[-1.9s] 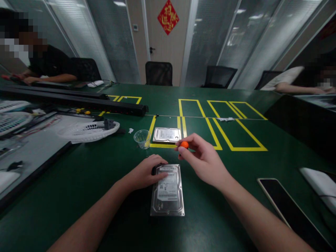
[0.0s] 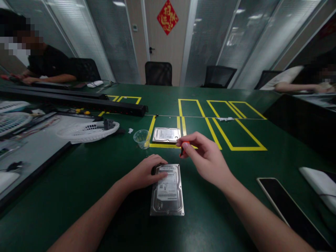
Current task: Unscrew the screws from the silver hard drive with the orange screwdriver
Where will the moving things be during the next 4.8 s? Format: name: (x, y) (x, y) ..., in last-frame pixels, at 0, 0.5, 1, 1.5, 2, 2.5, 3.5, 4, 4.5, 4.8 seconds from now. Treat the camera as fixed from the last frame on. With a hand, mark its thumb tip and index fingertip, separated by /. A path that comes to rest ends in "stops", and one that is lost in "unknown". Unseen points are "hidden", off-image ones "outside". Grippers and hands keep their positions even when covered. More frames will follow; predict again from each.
right hand: (182, 144)/(179, 144) (182, 143)/(175, 143) (180, 145)/(180, 144) (179, 148)/(175, 147) (178, 150)/(175, 148) (177, 151)/(172, 148) (179, 151)/(174, 147) (178, 151)/(178, 146) (180, 148)/(174, 145) (178, 148)/(175, 146)

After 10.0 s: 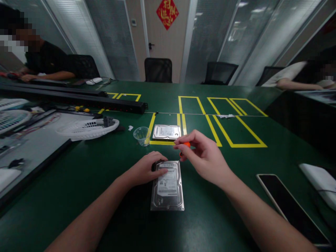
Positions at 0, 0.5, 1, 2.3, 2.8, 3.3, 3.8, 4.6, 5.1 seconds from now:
right hand: (178, 147)/(179, 145) (181, 142)/(176, 143) (184, 141)/(174, 143) (178, 148)/(175, 145) (175, 150)/(177, 146) (180, 143)/(175, 145) (177, 146)/(173, 148) stops

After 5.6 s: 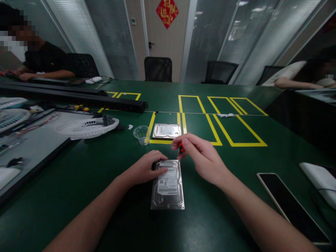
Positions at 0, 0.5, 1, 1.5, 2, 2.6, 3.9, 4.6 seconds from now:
right hand: (182, 140)/(172, 146) (179, 143)/(174, 146) (176, 146)/(177, 146) (182, 142)/(171, 144) (179, 145)/(174, 148) (176, 146)/(177, 146) (173, 151)/(170, 153) (175, 149)/(177, 150)

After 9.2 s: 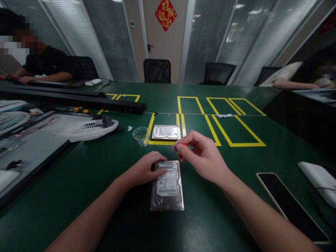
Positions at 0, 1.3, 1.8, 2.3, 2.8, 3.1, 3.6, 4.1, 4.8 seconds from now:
right hand: (175, 147)/(180, 149) (177, 145)/(181, 147) (179, 142)/(175, 147) (178, 142)/(177, 145) (178, 141)/(178, 141) (182, 137)/(177, 141) (178, 141)/(178, 142) (178, 141)/(182, 141) (179, 140)/(182, 140)

